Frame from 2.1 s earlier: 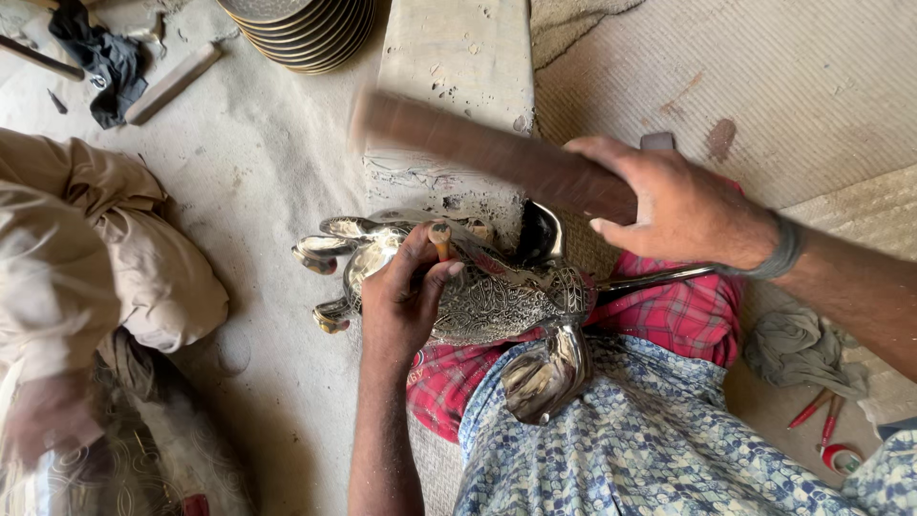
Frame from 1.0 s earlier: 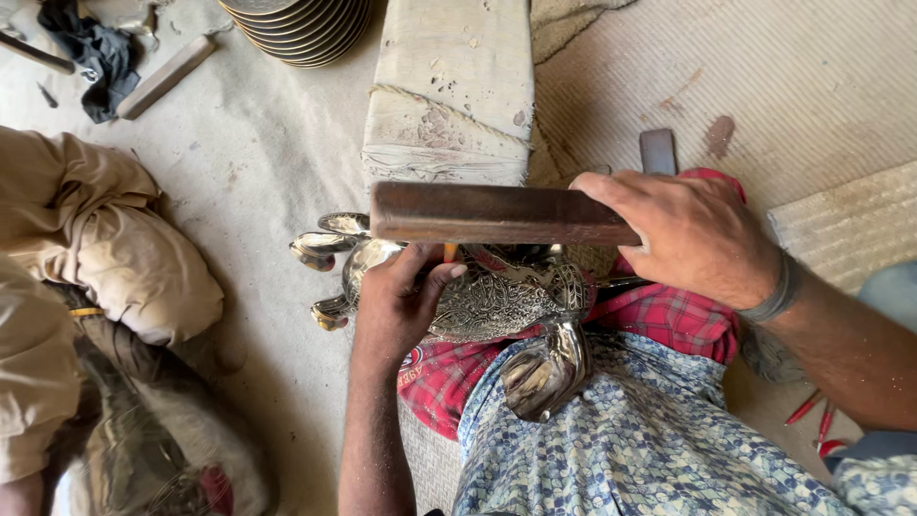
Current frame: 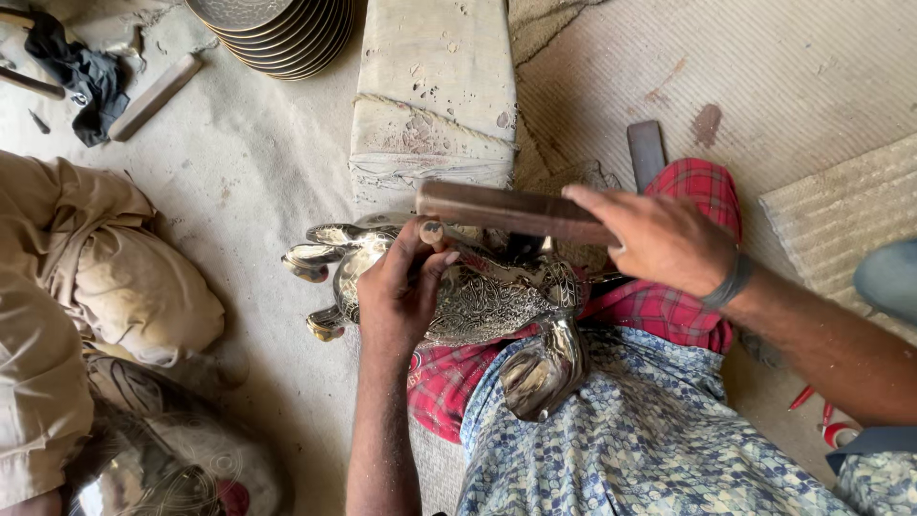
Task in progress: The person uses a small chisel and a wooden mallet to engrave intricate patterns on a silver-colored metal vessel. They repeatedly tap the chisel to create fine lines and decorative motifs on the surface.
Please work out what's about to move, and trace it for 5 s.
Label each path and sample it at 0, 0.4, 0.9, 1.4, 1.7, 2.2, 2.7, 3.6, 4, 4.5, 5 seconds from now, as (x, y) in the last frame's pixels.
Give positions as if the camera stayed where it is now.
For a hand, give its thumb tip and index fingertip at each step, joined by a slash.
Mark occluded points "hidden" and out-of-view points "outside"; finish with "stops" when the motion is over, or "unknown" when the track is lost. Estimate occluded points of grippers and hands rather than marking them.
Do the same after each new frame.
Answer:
dark wooden mallet bar: (537, 215) (540, 120) (535, 201) (543, 212) (543, 174) (528, 192) (537, 154) (529, 201) (531, 199) (493, 200) (533, 163)
left hand: (451, 258)/(425, 217) (454, 257)/(435, 221) (457, 257)/(439, 231) (456, 258)/(438, 212) (457, 261)/(441, 218) (461, 262)/(442, 215) (457, 264)/(441, 222) (444, 257)/(408, 220) (444, 257)/(402, 216) (442, 253)/(421, 229) (442, 261)/(404, 218)
right hand: (610, 245)/(573, 186) (604, 208)/(583, 144) (616, 237)/(591, 167) (617, 241)/(596, 175) (620, 246)/(599, 172) (598, 230)/(575, 167) (597, 244)/(583, 178) (596, 215)/(563, 146) (607, 198)/(570, 144) (603, 219)/(576, 152) (598, 223)/(567, 152)

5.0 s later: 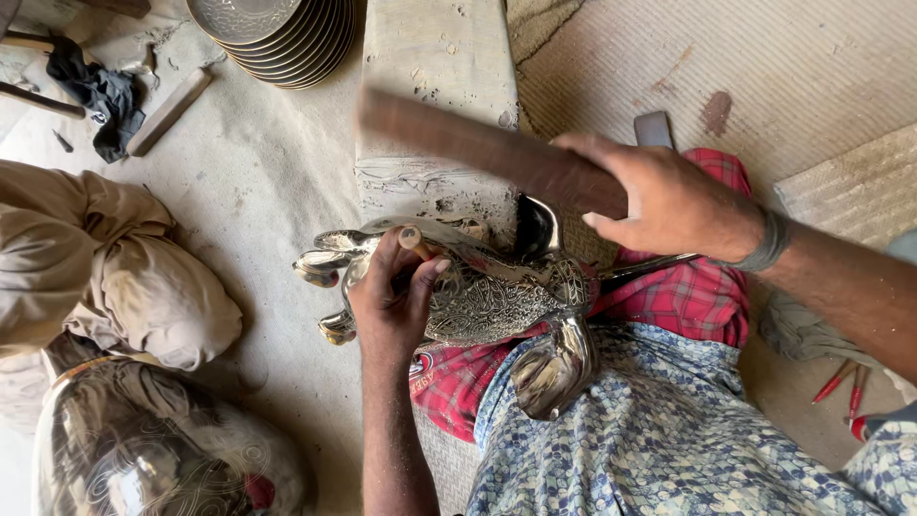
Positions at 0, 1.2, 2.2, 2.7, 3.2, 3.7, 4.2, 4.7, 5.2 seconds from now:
dark wooden mallet bar: (523, 162) (466, 158) (421, 201) (302, 186) (389, 182) (416, 200) (409, 80) (481, 182) (457, 193)
small orange-handled chisel: (423, 251) (381, 258) (388, 255) (375, 252) (376, 254) (380, 254) (385, 251) (392, 258) (392, 270)
left hand: (439, 264)/(398, 224) (400, 262)/(342, 243) (399, 258)/(347, 245) (401, 257)/(349, 243) (399, 256)/(343, 240) (400, 258)/(350, 236) (406, 258)/(359, 233) (413, 267)/(371, 243) (412, 273)/(362, 250)
right hand: (593, 218)/(556, 148) (584, 174)/(508, 103) (478, 182)/(377, 139) (455, 184)/(325, 122) (499, 168)/(389, 117) (554, 155)/(470, 125) (544, 178)/(486, 98) (578, 173)/(496, 121) (561, 183)/(470, 118)

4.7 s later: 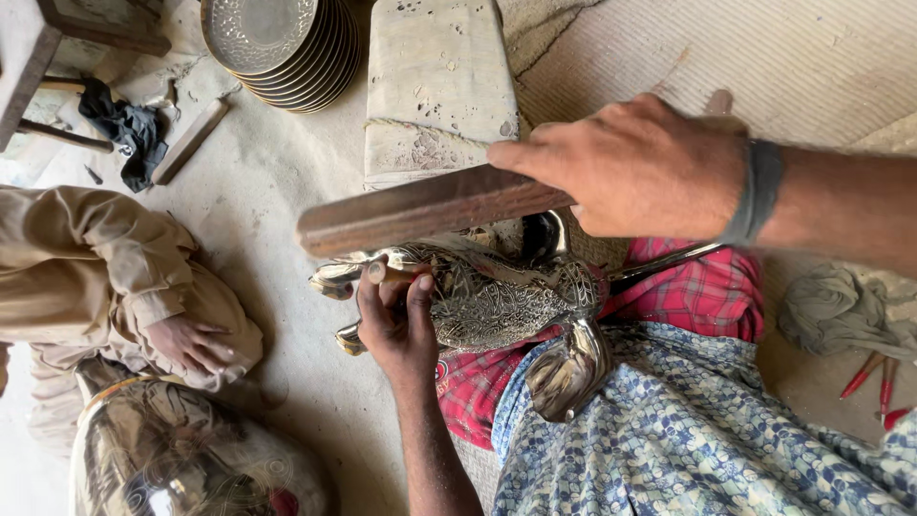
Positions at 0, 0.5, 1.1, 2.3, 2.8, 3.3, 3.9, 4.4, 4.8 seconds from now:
dark wooden mallet bar: (480, 198) (458, 210) (449, 219) (475, 252) (476, 115) (558, 248) (513, 189) (455, 179) (457, 181)
small orange-handled chisel: (401, 275) (401, 287) (403, 286) hidden (428, 266) (339, 301) (415, 260) stops
left hand: (422, 282)/(380, 262) (421, 288)/(371, 270) (424, 288)/(387, 267) (438, 290)/(417, 275) (443, 276)/(413, 246) (366, 306)/(315, 295) (436, 273)/(394, 237) (436, 274)/(399, 235) (436, 275)/(402, 239)
right hand: (573, 183)/(490, 139) (557, 193)/(465, 139) (577, 184)/(502, 157) (599, 222)/(520, 180) (579, 205)/(531, 133) (621, 274)/(595, 211) (593, 228)/(562, 164) (561, 190)/(488, 126) (556, 194)/(492, 136)

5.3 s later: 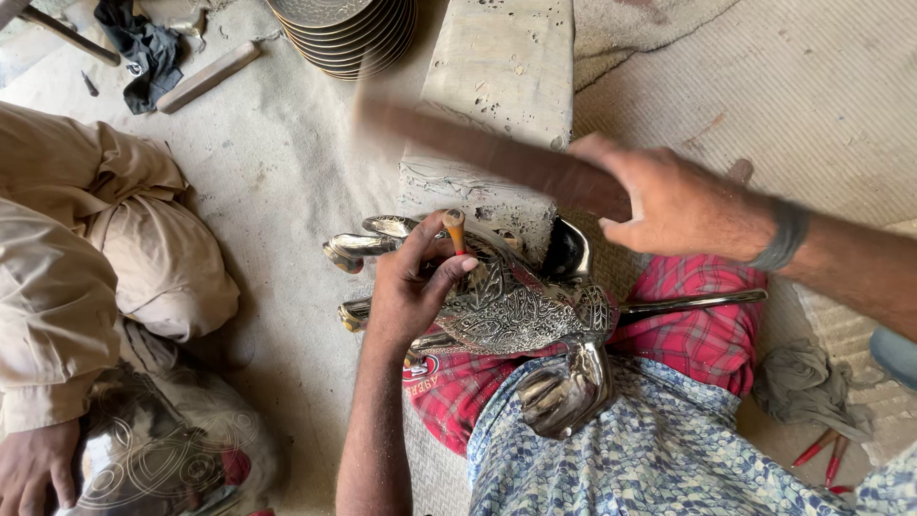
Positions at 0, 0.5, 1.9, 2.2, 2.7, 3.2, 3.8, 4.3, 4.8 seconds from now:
dark wooden mallet bar: (527, 165) (531, 190) (529, 198) (534, 169) (550, 218) (578, 209) (572, 221) (564, 209) (570, 208)
small orange-handled chisel: (458, 245) (461, 247) (458, 256) (457, 255) (464, 259) (461, 262) (465, 267) (468, 261) (431, 276)
left hand: (472, 265)/(450, 216) (473, 269)/(453, 220) (470, 270)/(447, 223) (469, 273)/(449, 226) (473, 276)/(460, 242) (475, 277)/(451, 233) (476, 279)/(456, 238) (478, 280)/(463, 251) (456, 278)/(421, 257)
right hand: (614, 218)/(566, 155) (608, 228)/(572, 164) (601, 223)/(555, 159) (613, 223)/(582, 156) (634, 249)/(601, 183) (648, 250)/(617, 183) (658, 234)/(614, 168) (654, 231)/(610, 169) (656, 252)/(614, 174)

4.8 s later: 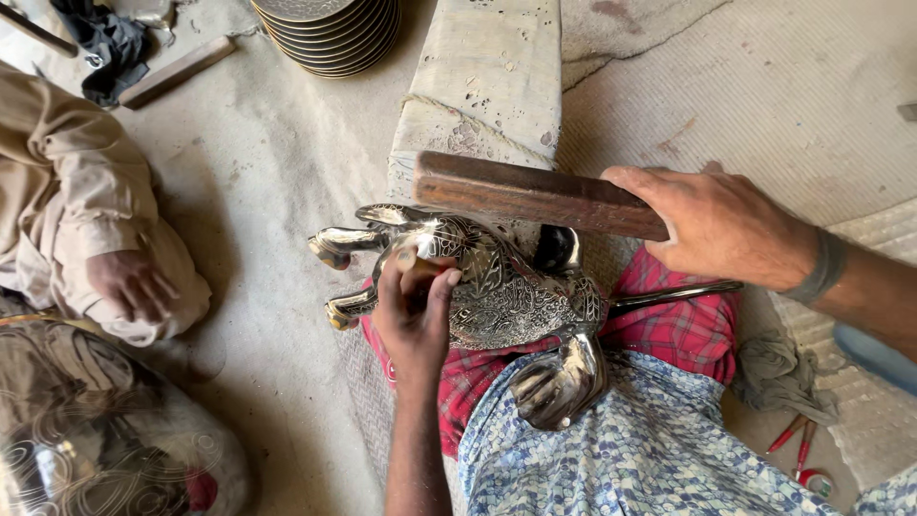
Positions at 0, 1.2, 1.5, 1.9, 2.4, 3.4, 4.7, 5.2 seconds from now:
dark wooden mallet bar: (566, 201) (465, 244) (467, 246) (522, 245) (572, 200) (519, 140) (552, 149) (549, 155)
small orange-handled chisel: (428, 268) hidden hidden hidden (444, 232) (445, 220) (449, 223) (450, 226)
left hand: (453, 270)/(419, 249) (452, 286)/(432, 281) (452, 287)/(430, 282) (452, 292)/(439, 284) (455, 244)/(409, 207) (461, 237)/(426, 193) (466, 242)/(445, 197) (466, 245)/(449, 195)
right hand: (649, 243)/(610, 166) (576, 216)/(498, 171) (593, 218)/(514, 179) (599, 241)/(517, 184) (665, 226)/(607, 161) (621, 162)/(557, 95) (651, 194)/(597, 118) (639, 209)/(597, 134)

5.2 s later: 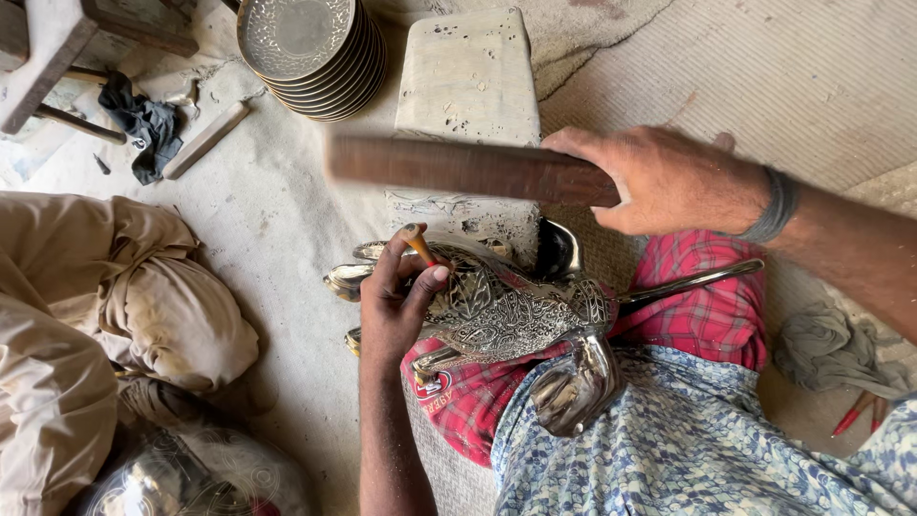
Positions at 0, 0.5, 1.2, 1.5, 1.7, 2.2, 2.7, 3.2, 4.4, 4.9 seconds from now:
dark wooden mallet bar: (504, 173) (562, 225) (622, 208) (608, 237) (599, 256) (631, 238) (599, 264) (655, 201) (602, 260) (676, 193)
small orange-handled chisel: (427, 255) (438, 238) (487, 252) (489, 248) (494, 253) (491, 257) (471, 246) (484, 269) (474, 264) (476, 275)
left hand: (444, 271)/(422, 226) (451, 261)/(428, 210) (488, 270)/(504, 233) (486, 266)/(505, 220) (490, 272)/(507, 222) (487, 274)/(505, 230) (482, 272)/(476, 214) (485, 287)/(495, 246) (485, 285)/(491, 243) (480, 299)/(479, 250)
right hand: (605, 209)/(547, 144) (596, 288)/(589, 223) (621, 288)/(633, 244) (632, 303)/(634, 260) (638, 303)/(640, 251) (629, 315)/(638, 284) (627, 323)/(628, 273) (629, 299)/(638, 268) (636, 325)/(635, 274) (634, 293)/(640, 259)

